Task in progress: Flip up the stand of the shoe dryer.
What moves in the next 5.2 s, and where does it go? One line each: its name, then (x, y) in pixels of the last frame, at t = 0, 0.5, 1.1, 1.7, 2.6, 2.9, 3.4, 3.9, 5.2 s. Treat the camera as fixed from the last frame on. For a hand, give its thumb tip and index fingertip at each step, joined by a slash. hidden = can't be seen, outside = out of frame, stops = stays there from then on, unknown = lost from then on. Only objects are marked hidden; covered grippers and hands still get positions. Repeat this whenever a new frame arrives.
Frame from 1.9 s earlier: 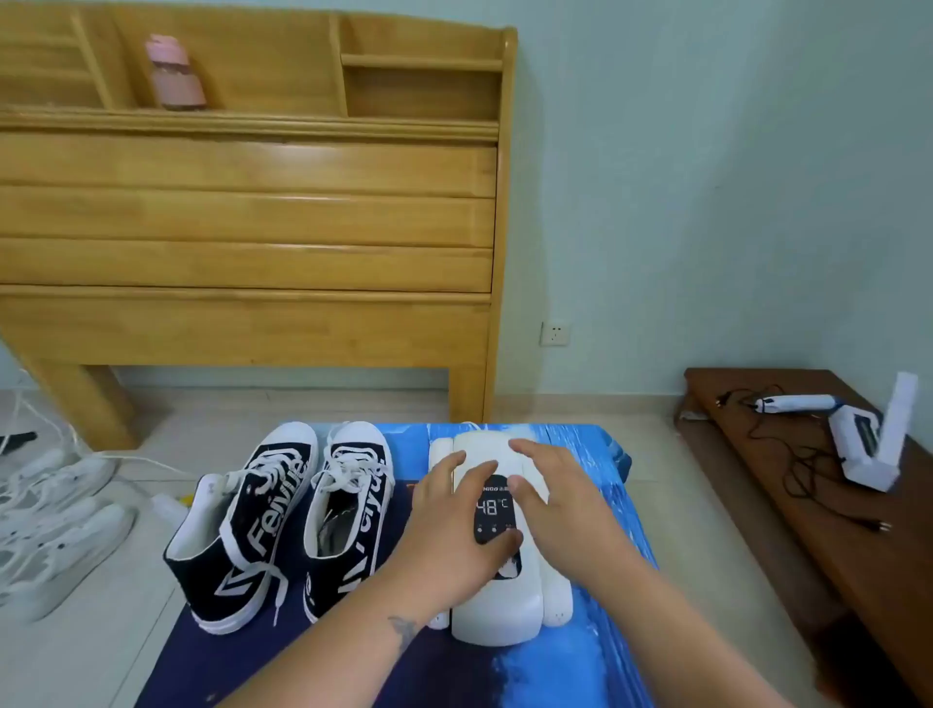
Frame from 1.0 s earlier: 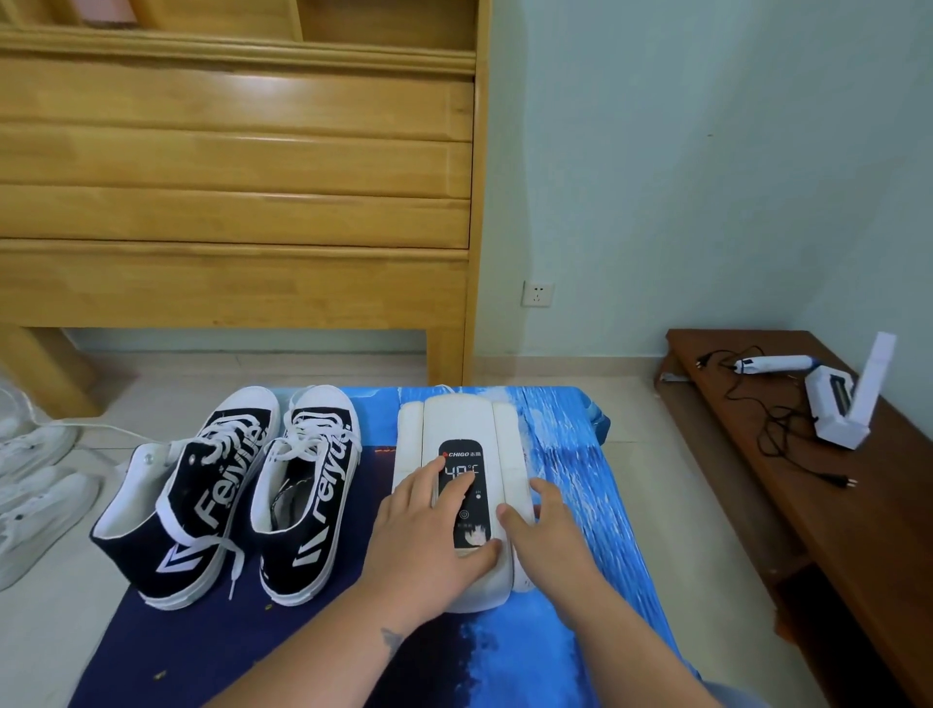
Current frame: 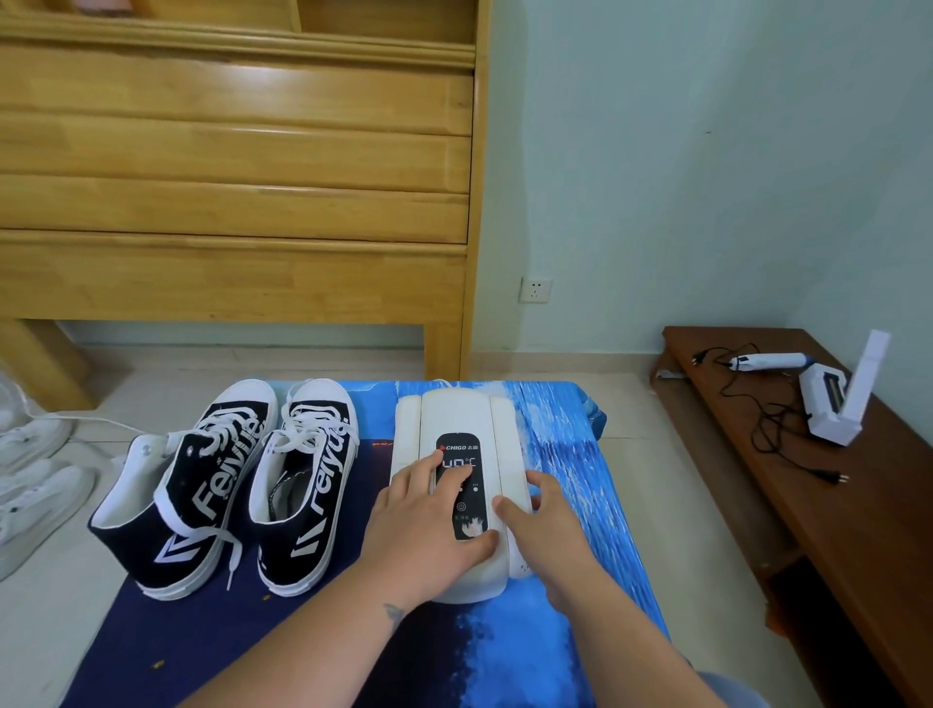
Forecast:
white shoe dryer stand arm: (510, 477) (511, 477) (515, 475) (517, 468) (519, 447) (519, 443) (521, 430) (523, 421) (518, 388)
right hand: (499, 495)/(516, 471) (500, 494)/(517, 469) (514, 482)/(520, 482) (523, 469)/(514, 471) (527, 440)/(528, 446) (548, 434)/(533, 441) (515, 464)/(523, 429) (515, 450)/(538, 408) (522, 390)/(515, 378)

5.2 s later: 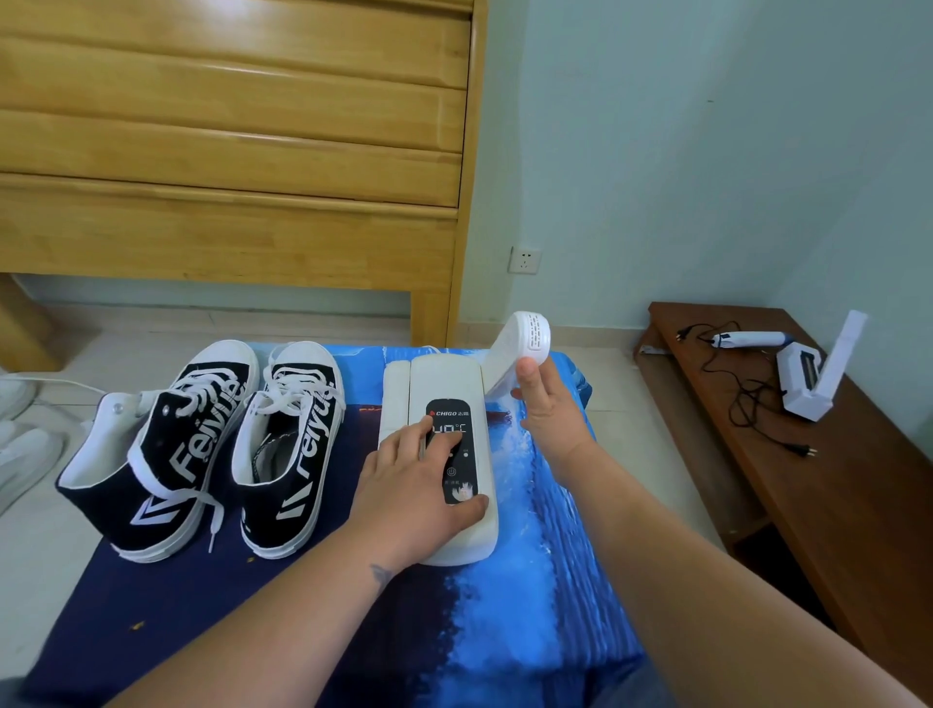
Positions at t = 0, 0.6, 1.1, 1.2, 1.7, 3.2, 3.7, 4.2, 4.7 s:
white shoe dryer stand arm: (515, 352) (510, 335) (507, 330) stops
white shoe dryer stand arm: (394, 413) (394, 413) (394, 413) (394, 413) (394, 413) (394, 413) (383, 452) stops
left hand: (485, 496)/(457, 426) (485, 495)/(458, 427) (483, 494)/(457, 426) (484, 494)/(458, 426) (484, 493)/(458, 426) (408, 476)/(366, 453) (410, 473)/(390, 465) stops
right hand: (518, 354)/(511, 343) (517, 312)/(508, 313) (518, 289)/(508, 318) (518, 287)/(507, 321) (517, 274)/(506, 324) (412, 453)/(489, 422) stops

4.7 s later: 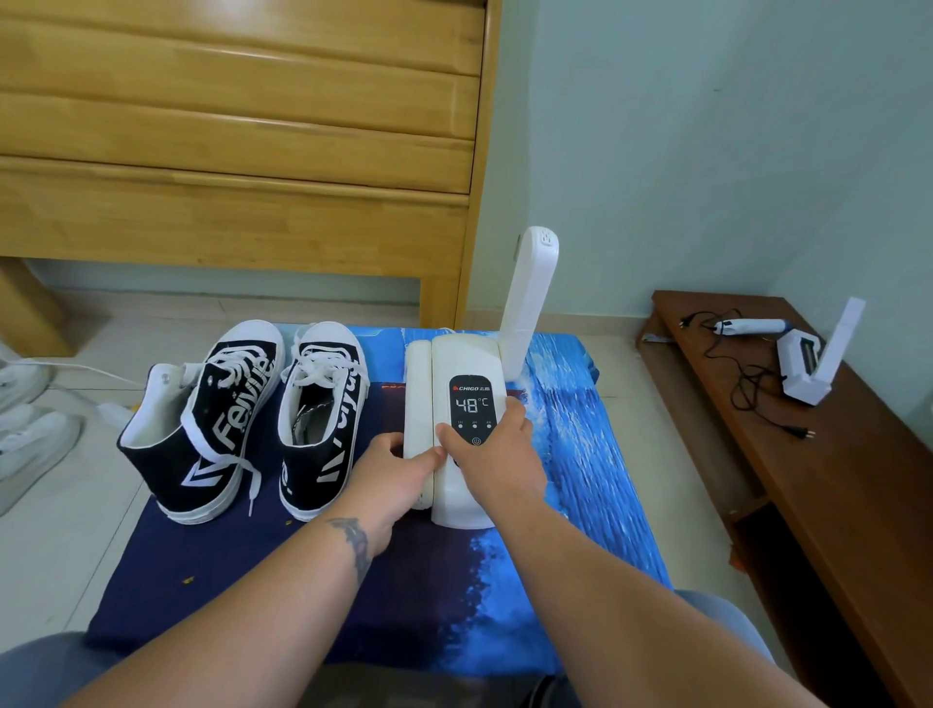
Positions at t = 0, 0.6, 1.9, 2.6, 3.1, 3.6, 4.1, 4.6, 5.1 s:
white shoe dryer stand arm: (418, 418) (418, 415) (419, 406) (423, 401) (425, 392) (426, 386) (425, 394) (424, 388) (423, 381)
left hand: (444, 441)/(422, 437) (443, 443)/(430, 429) (439, 466)/(435, 416) (443, 450)/(438, 422) (444, 438)/(438, 414) (444, 430)/(434, 418) (443, 450)/(414, 368) (440, 421)/(393, 346) (427, 414)/(428, 360)
right hand: (442, 427)/(507, 400) (442, 425)/(507, 400) (442, 425)/(507, 401) (441, 426)/(505, 402) (442, 425)/(505, 402) (441, 424)/(507, 398) (441, 424)/(505, 400) (452, 397)/(512, 371) (444, 384)/(485, 350)

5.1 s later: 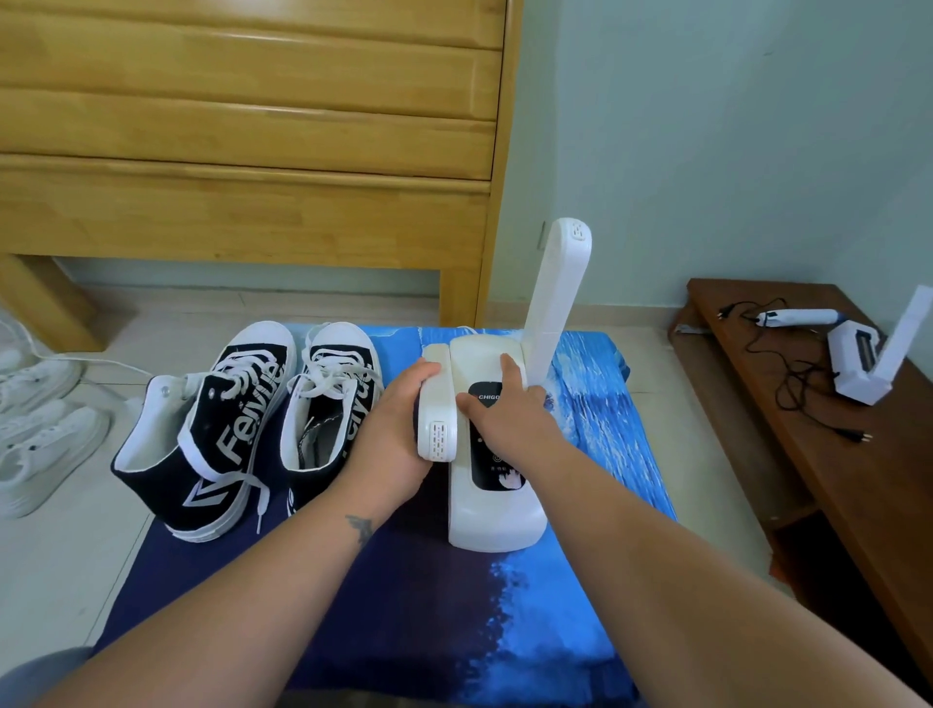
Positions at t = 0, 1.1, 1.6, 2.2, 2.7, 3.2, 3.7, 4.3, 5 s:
white shoe dryer stand arm: (436, 404) (447, 389) (450, 361) (454, 329) (453, 307) (452, 293) (460, 278) (462, 265) (404, 272)
left hand: (443, 427)/(444, 368) (449, 408)/(445, 354) (454, 395)/(441, 341) (454, 380)/(449, 349) (452, 366)/(442, 338) (453, 345)/(424, 328) (447, 329)/(435, 320) (448, 320)/(440, 311) (402, 317)/(384, 286)

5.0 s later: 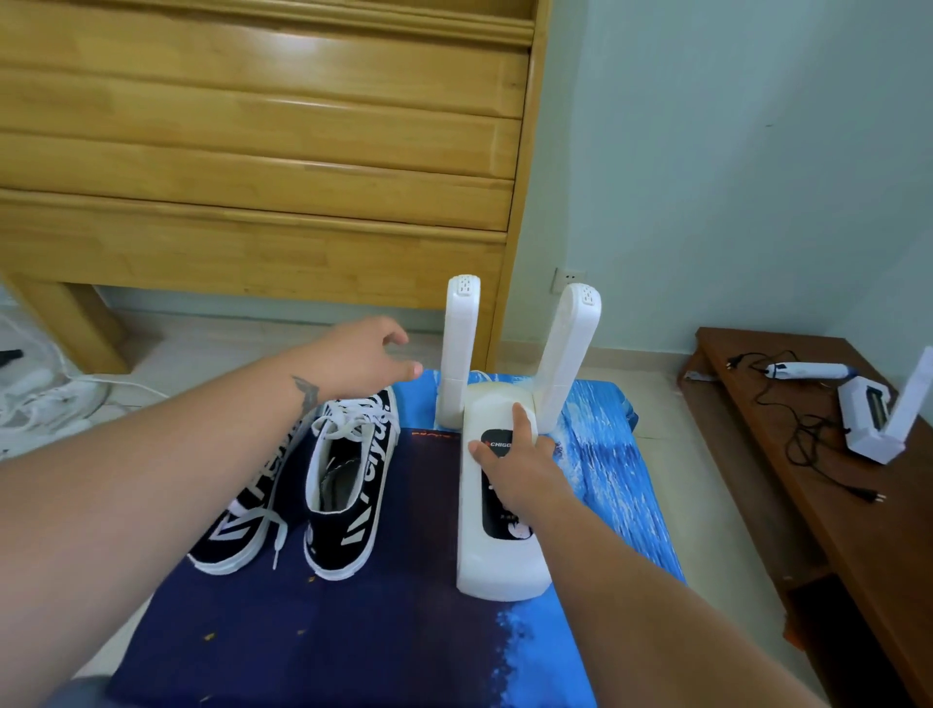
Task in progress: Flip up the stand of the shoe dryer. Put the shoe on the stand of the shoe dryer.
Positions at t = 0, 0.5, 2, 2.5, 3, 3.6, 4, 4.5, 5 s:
black high-top canvas sneaker: (353, 470) (344, 469) (480, 343) (543, 311) (531, 323) (516, 325) (511, 332) (512, 339) (501, 361)
left hand: (422, 367)/(405, 335) (330, 439)/(311, 470) (416, 365)/(408, 334) (316, 364)/(312, 315) (376, 388)/(390, 367) (392, 462)/(403, 440) (364, 457)/(392, 415) (402, 451)/(408, 397) (298, 352)/(367, 356)
right hand: (478, 438)/(521, 402) (479, 435)/(517, 411) (491, 416)/(477, 375) (566, 374)/(533, 350) (555, 378)/(523, 359) (537, 387)/(511, 370) (523, 409)/(486, 376) (527, 403)/(493, 385) (527, 421)/(509, 397)

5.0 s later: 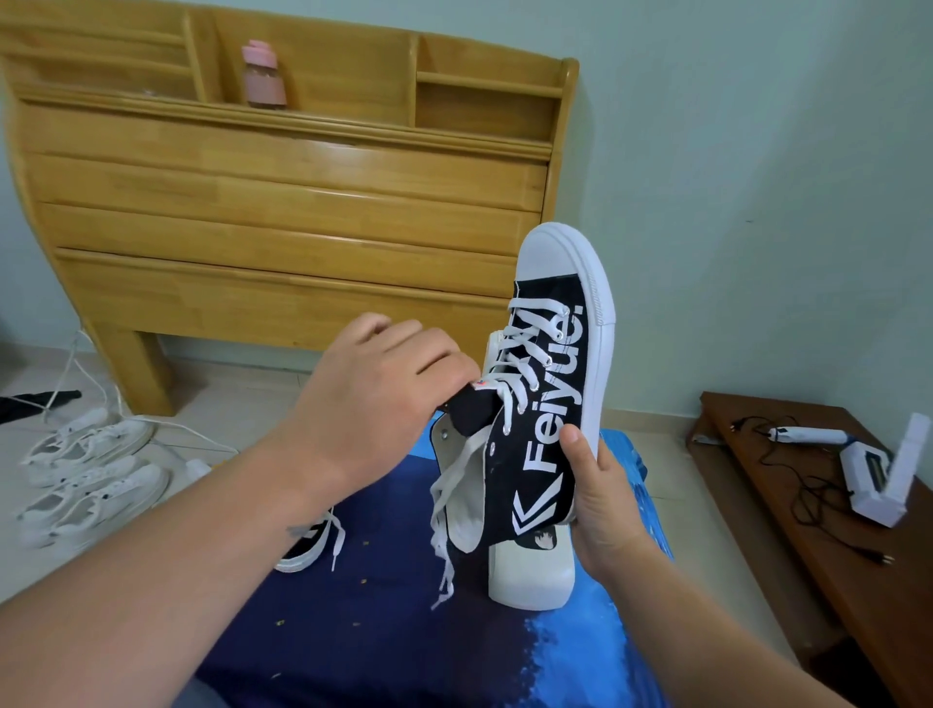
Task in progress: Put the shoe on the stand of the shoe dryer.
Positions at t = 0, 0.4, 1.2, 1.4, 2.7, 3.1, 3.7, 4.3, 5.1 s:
black high-top canvas sneaker: (539, 387) (563, 380) (561, 378) (554, 380) (568, 383) (561, 378) (650, 400) (741, 390) (653, 281)
left hand: (416, 367)/(457, 374) (475, 395)/(439, 385) (500, 477)/(522, 444) (529, 487)/(560, 469) (496, 486)/(485, 483) (566, 509)/(577, 475) (603, 507)/(604, 487) (632, 375)/(616, 397) (570, 329)/(582, 309)
right hand: (559, 430)/(541, 421) (578, 418)/(540, 412) (563, 418)/(540, 415) (559, 425)/(531, 419) (578, 425)/(553, 419) (568, 430)/(542, 418) (644, 437)/(604, 419) (712, 418)/(736, 406) (652, 321)/(703, 286)

